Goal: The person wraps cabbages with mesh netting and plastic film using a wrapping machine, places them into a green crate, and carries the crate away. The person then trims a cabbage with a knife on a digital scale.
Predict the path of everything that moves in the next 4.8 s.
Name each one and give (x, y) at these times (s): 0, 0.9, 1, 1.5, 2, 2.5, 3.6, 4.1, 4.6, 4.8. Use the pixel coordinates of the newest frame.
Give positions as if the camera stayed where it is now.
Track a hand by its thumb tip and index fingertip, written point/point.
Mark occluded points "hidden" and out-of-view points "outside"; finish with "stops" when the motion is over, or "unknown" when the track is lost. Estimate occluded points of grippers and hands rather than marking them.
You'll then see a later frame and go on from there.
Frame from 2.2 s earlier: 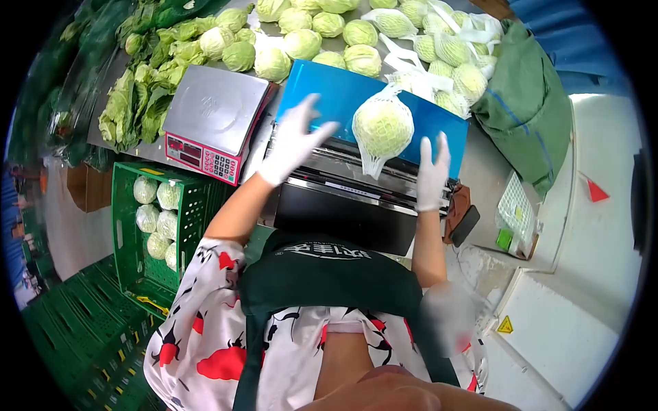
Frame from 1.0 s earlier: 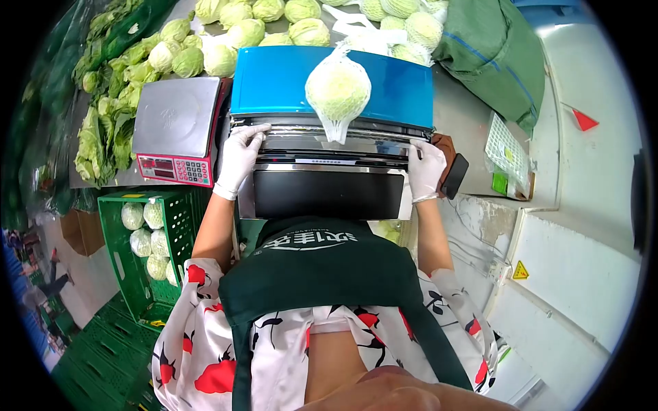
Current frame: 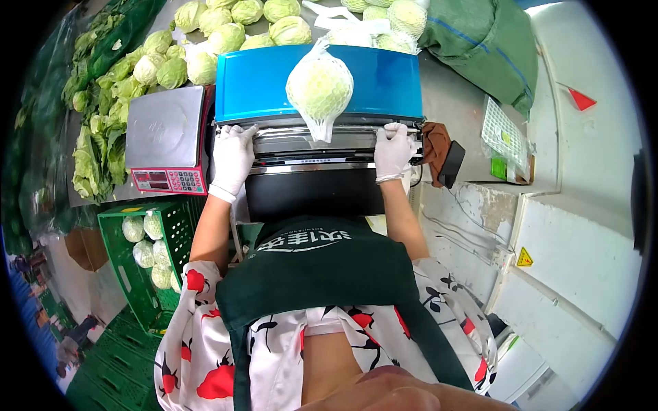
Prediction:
large cabbage in white mesh sleeve: (319, 86) (319, 86) (319, 87) (314, 96) (318, 207) (311, 196) (302, 226) (273, 250) (167, 285) (157, 311)
left hand: (248, 137)/(255, 128) (230, 133)/(225, 79) (285, 107)/(263, 29) (297, 85)/(305, 76) (295, 195)/(314, 209) (282, 191)/(300, 196) (283, 236)/(286, 239) (246, 196)/(238, 168) (159, 280)/(166, 266) (146, 313)/(152, 300)
right hand: (377, 129)/(386, 129) (428, 118)/(429, 84) (373, 104)/(378, 45) (329, 88)/(325, 82) (334, 191)/(320, 194) (325, 171)/(303, 180) (331, 230)/(333, 230) (260, 227)/(250, 228) (249, 197)/(243, 194) (255, 189)/(249, 189)

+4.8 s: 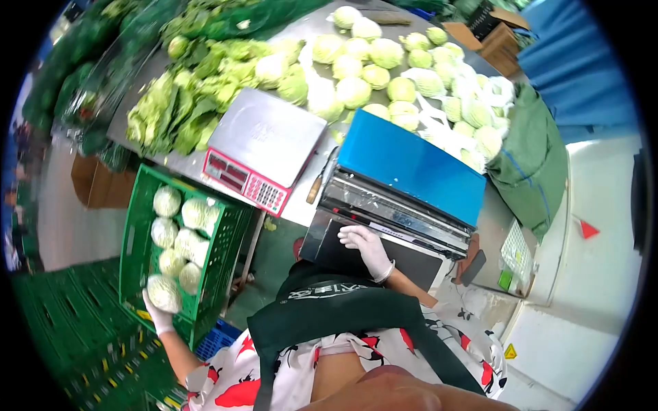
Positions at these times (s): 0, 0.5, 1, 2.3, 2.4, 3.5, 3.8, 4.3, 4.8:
large cabbage in white mesh sleeve: (163, 294) (152, 272) stops
oval cabbage in white mesh sleeve: (426, 82) (426, 82) (434, 86) (283, 116) (283, 116) (380, 116) (323, 114) (275, 128) (277, 127)
left hand: (145, 288)/(156, 280) (347, 116)/(345, 90) (430, 92)/(442, 70) (226, 121)/(195, 110) (208, 122)/(182, 115) (382, 123)/(362, 101) (312, 120)/(305, 108) (259, 130)/(239, 123) (249, 124)/(224, 112)
right hand: (350, 234)/(342, 231) (440, 185)/(439, 178) (460, 165)/(461, 157) (435, 156)/(434, 147) (419, 150)/(417, 141) (383, 121)/(398, 108) (362, 132)/(364, 120) (411, 121)/(410, 117) (468, 117)/(485, 101)

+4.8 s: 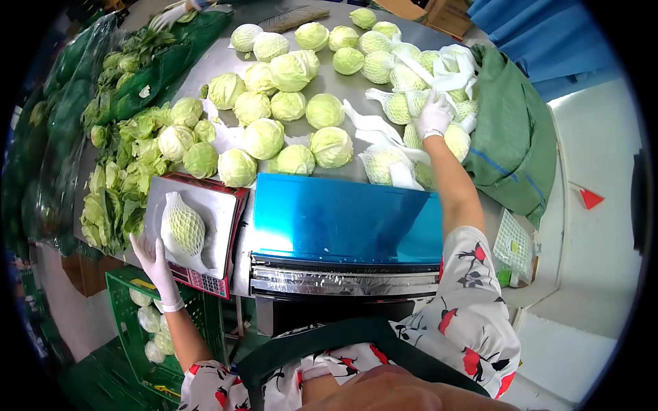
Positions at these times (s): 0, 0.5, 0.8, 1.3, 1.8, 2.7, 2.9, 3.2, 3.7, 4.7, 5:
oval cabbage in white mesh sleeve: (185, 226) (180, 221) (180, 224) (164, 242) (152, 294) (155, 330) (185, 299) (329, 244) (339, 238) (330, 228) (333, 222)
small cabbage in white mesh sleeve: (422, 104) (400, 116) (384, 130) (389, 111) (180, 220) (183, 235) (247, 226) (384, 231) (390, 236) (391, 229) (386, 224)
left hand: (155, 241)/(132, 233) (202, 230)/(160, 203) (197, 236)/(153, 208) (153, 242)/(149, 229) (132, 308)/(137, 285) (139, 348)/(144, 320) (164, 313)/(176, 284) (331, 252)/(305, 213) (303, 255)/(279, 220) (316, 256)/(306, 181) (333, 256)/(320, 194)
right hand: (419, 116)/(437, 90) (397, 134)/(419, 114) (382, 144)/(399, 118) (376, 114)/(392, 100) (188, 238)/(179, 191) (170, 229)/(177, 215) (257, 208)/(242, 204) (389, 226)/(400, 216) (421, 264)/(446, 251) (401, 264)/(426, 203) (384, 254)/(404, 204)

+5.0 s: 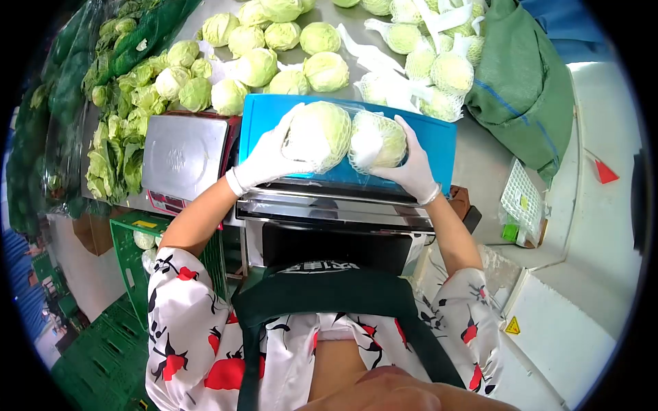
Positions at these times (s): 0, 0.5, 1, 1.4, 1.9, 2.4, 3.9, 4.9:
large cabbage in white mesh sleeve: (159, 296) (159, 296) (159, 296) (159, 296) (159, 296) (159, 296) (159, 296) (181, 345)
oval cabbage in white mesh sleeve: (319, 137) (312, 251) (305, 264) (307, 257) (322, 271) (295, 318) (172, 323) (202, 352)
small cabbage in white mesh sleeve: (377, 142) (368, 257) (352, 264) (354, 265) (360, 280) (327, 307) (188, 331) (222, 353)
green plastic crate with yellow latches: (141, 262) (141, 262) (141, 262) (141, 262) (141, 262) (141, 262) (164, 293) (189, 334)
round yellowish cabbage in mesh and film: (168, 283) (168, 283) (168, 283) (168, 283) (168, 283) (168, 283) (168, 283) (185, 334)
left hand: (315, 169)/(302, 105) (294, 259)/(307, 247) (289, 269)/(304, 265) (253, 264)/(258, 249) (310, 283)/(313, 276) (268, 311)/(295, 312) (172, 343)/(170, 348) (201, 386)/(206, 384)
right hand: (371, 171)/(396, 120) (378, 267)/(371, 250) (376, 261)/(356, 265) (396, 270)/(390, 276) (349, 276)/(349, 271) (314, 291)/(304, 274) (141, 238)/(137, 220) (132, 280)/(135, 279)

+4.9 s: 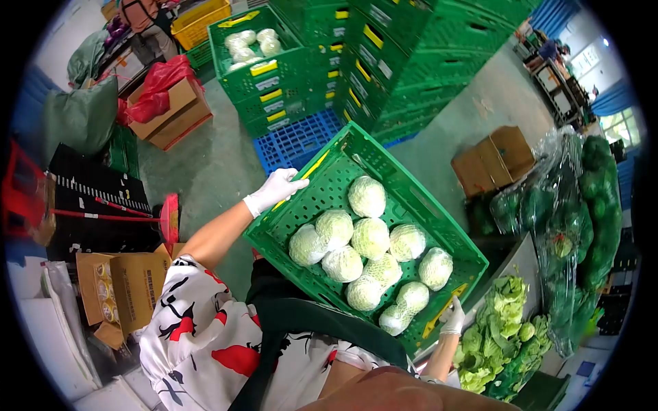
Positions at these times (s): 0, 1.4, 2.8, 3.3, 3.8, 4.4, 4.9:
large cabbage in white mesh sleeve: (367, 196) (231, 18) (252, 27) (252, 31) stops
oval cabbage in white mesh sleeve: (334, 228) (204, 31) (226, 37) stops
small cabbage in white mesh sleeve: (307, 246) (184, 44) (209, 46) (210, 50) stops
green plastic crate with yellow latches: (365, 247) (218, 32) (237, 45) (236, 48) (233, 46) (240, 52) (242, 49)
round yellowish cabbage in mesh and film: (370, 237) (228, 32) (246, 42) (247, 47) stops
left hand: (309, 182)/(302, 186) (187, 7)/(184, 10) (198, 25)/(198, 25) (197, 26)/(197, 27) (197, 26)/(195, 29) (197, 23)/(197, 24) (214, 22)/(218, 14)
right hand: (457, 296)/(453, 302) (284, 24)/(278, 30) (281, 44)/(278, 50) (286, 49)/(282, 56) stops

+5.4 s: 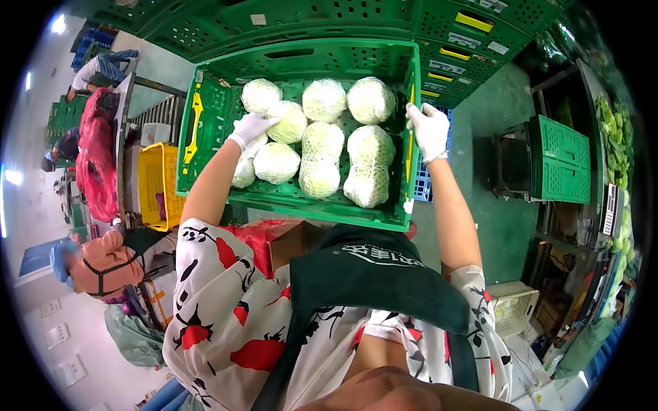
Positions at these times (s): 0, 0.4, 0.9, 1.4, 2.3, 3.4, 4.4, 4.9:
round yellowish cabbage in mesh and film: (287, 122) (287, 122) (288, 122) (290, 121) (284, 120) (550, 273) (612, 231) (622, 221)
left hand: (279, 120)/(267, 116) (287, 126)/(267, 119) (300, 125)/(264, 109) (299, 126)/(265, 112) (292, 122)/(265, 106) (544, 317)/(567, 248) (619, 240)/(617, 221) (629, 230)/(625, 211)
right hand: (408, 105)/(408, 118) (407, 105)/(408, 117) (407, 104)/(407, 114) (407, 103)/(406, 112) (407, 103)/(407, 113) (562, 296)/(563, 270) (604, 254)/(602, 254) (606, 237)/(602, 238)

